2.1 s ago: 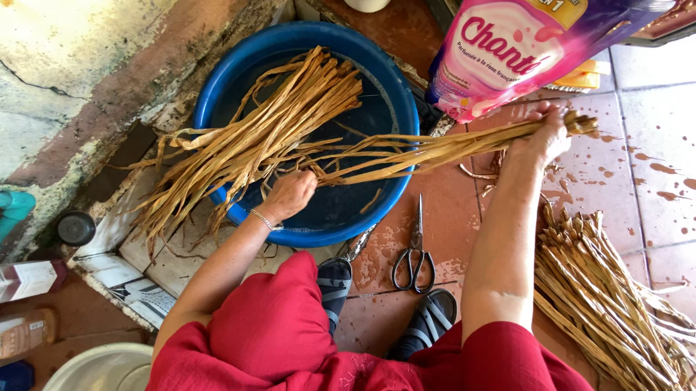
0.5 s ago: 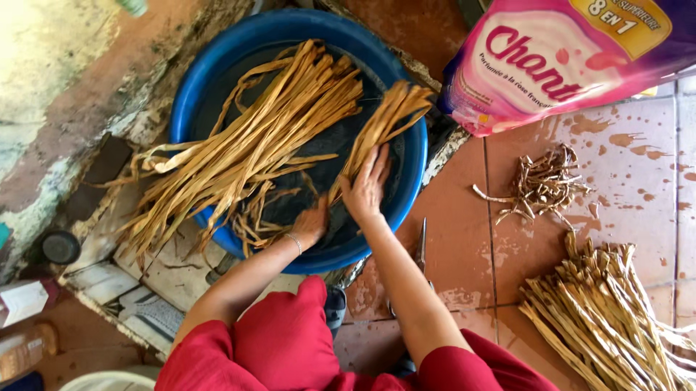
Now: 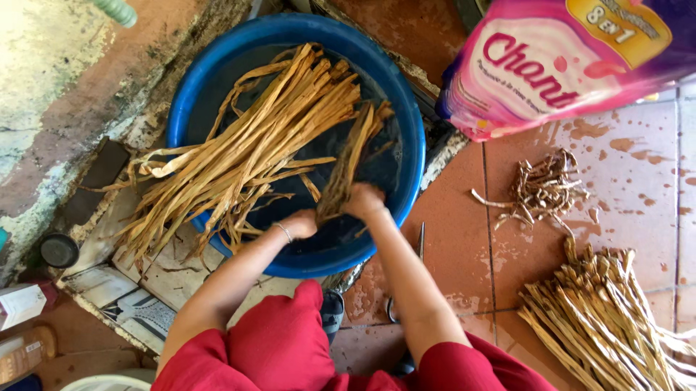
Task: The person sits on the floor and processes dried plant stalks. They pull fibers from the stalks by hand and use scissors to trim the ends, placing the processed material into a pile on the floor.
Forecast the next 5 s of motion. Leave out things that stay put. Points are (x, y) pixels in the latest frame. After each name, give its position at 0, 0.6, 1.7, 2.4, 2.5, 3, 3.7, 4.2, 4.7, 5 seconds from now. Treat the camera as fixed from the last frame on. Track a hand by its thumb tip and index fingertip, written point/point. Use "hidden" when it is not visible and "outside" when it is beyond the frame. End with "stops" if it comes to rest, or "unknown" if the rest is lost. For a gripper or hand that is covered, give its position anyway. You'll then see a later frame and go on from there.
small bundle of dried stalks: (348, 165) (340, 191) (433, 200) (452, 229) (450, 219) (441, 209) (451, 235) (442, 231) (422, 238) (429, 248)
black metal scissors: (419, 261) (419, 261) (419, 261) (399, 275) (400, 276) (416, 266) (477, 303) (475, 297) (505, 294) (504, 293)
left hand: (314, 223)/(312, 222) (332, 199)/(335, 181) (445, 216)/(432, 206) (467, 249)/(453, 232) (465, 242)/(448, 228) (456, 229)/(444, 215) (467, 255)/(453, 228) (450, 250)/(437, 238) (424, 262)/(418, 237) (434, 262)/(431, 225)
right hand: (343, 205)/(355, 189) (337, 205)/(336, 172) (392, 281)/(407, 268) (392, 295)/(400, 279) (392, 297)/(402, 281) (412, 281)/(427, 262) (474, 335)/(476, 279) (469, 317)/(465, 287) (524, 324)/(491, 276) (510, 316)/(488, 283)

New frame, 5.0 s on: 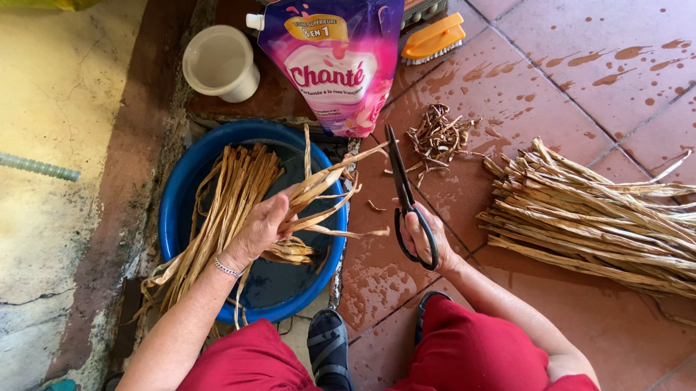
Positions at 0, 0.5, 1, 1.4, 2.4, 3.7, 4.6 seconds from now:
small bundle of dried stalks: (299, 201) (302, 199) (298, 206) (304, 230) (275, 197) (281, 205) (269, 183)
black metal scissors: (407, 201) (409, 211) (391, 228) (397, 220) (402, 223) (385, 213) (397, 220)
left hand: (288, 203)/(305, 189) (293, 202)/(302, 187) (291, 208)/(300, 194) (299, 226)/(311, 217) (269, 197)/(279, 190) (276, 198)/(290, 200) (253, 179)/(268, 188)
right hand: (409, 212)/(394, 203) (411, 225)/(402, 206) (398, 252)/(388, 219) (396, 238)/(388, 203) (407, 241)/(394, 221) (381, 240)/(396, 197) (396, 244)/(404, 208)

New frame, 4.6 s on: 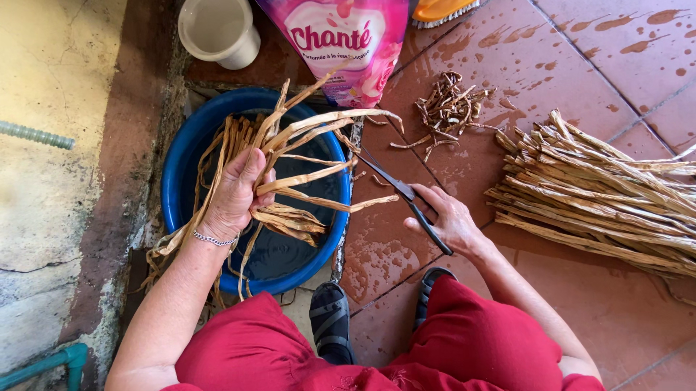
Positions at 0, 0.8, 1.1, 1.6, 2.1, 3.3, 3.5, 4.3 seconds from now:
small bundle of dried stalks: (274, 157) (276, 163) (273, 166) (281, 177) (274, 172) (276, 176) (284, 186) (250, 157)
black metal scissors: (407, 198) (431, 190) (423, 195) (418, 180) (436, 174) (419, 218) (420, 197) (433, 201)
left hand: (256, 153)/(273, 162) (260, 158)/(280, 155) (253, 162)/(276, 156) (263, 175)/(285, 173) (255, 173)/(279, 170) (262, 175)/(281, 173) (275, 185)/(291, 185) (230, 149)/(251, 147)
right hand: (405, 223)/(414, 185) (422, 204)/(431, 182) (425, 206)/(417, 199) (435, 178)/(401, 178) (435, 186)/(425, 184) (453, 233)/(408, 219) (445, 221)/(410, 188) (453, 224)/(418, 195)

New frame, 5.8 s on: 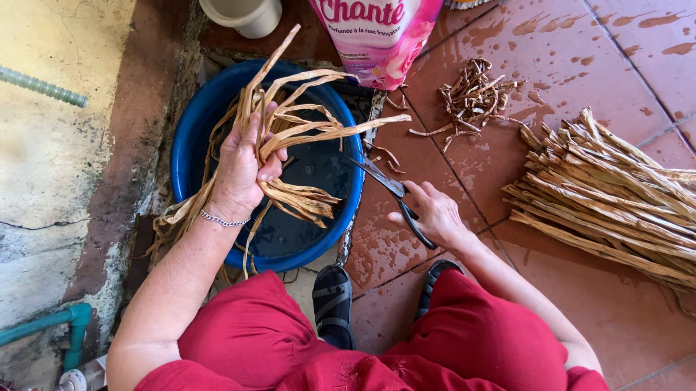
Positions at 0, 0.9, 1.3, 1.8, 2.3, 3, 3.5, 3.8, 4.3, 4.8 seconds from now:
small bundle of dried stalks: (274, 136) (286, 146) (271, 142) (286, 138) (374, 131) (695, 199) (684, 218) (635, 191) hidden hidden
black metal scissors: (397, 192) (393, 199) (394, 211) (397, 213) (397, 200) stops
left hand: (252, 114)/(277, 106) (270, 126)/(295, 120) (239, 123)/(264, 112) (298, 145)/(302, 135) (401, 161)/(397, 128) (352, 172)/(350, 128) (337, 187)/(342, 152) (285, 205)/(287, 190) (285, 203)/(285, 199) (350, 196)/(355, 191)
right hand: (391, 219)/(407, 182) (380, 208)/(397, 203) (398, 219)/(398, 202) (415, 225)/(406, 202) (351, 195)/(358, 162) outside outside outside (500, 138)/(520, 137) (336, 161)/(325, 161)

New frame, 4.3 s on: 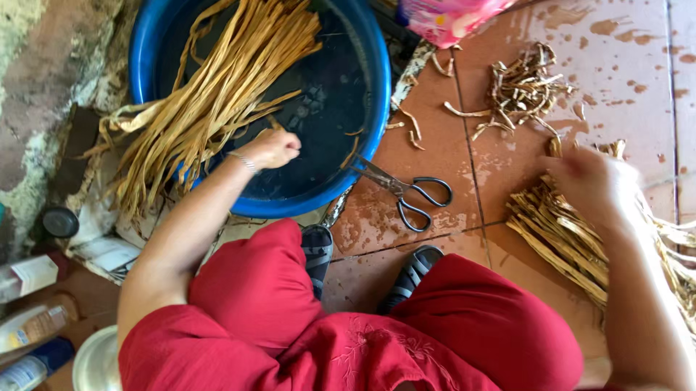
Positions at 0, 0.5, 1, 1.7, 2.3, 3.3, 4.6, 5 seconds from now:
left hand: (297, 154)/(296, 149) (362, 165)/(367, 160) (356, 152)/(359, 150) (349, 138)/(350, 134) (347, 138)/(348, 137) (342, 139)/(343, 138) (328, 141)/(329, 139) (304, 130)/(302, 127)
right hand: (554, 170)/(571, 175) (372, 129)/(358, 123) (362, 149)/(356, 142) (415, 130)/(416, 117) (435, 73)/(475, 37) (495, 53)/(493, 50) (466, 123)/(459, 107) (490, 70)/(489, 70)

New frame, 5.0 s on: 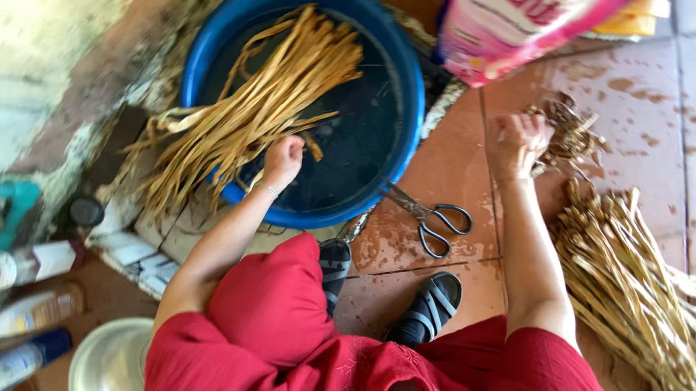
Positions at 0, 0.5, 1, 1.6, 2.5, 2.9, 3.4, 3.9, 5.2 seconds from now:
single dried stalk: hidden hidden hidden (350, 160) (353, 117) (371, 112) (447, 126) (437, 142) (354, 180)
left hand: (301, 147)/(300, 144) (297, 158)/(295, 141) (284, 126)/(283, 120) (315, 183)/(317, 180) (358, 121)/(360, 140) (362, 120)/(365, 136) (369, 164)/(364, 167) (313, 173)/(309, 183) (340, 152)/(342, 144)
right hand: (496, 122)/(496, 122) (405, 130)/(403, 125) (358, 167)/(360, 167) (341, 166)/(346, 167) (359, 104)/(339, 115) (391, 86)/(378, 97) (584, 69)/(578, 65) (662, 75)/(651, 81) (381, 101)/(381, 101)

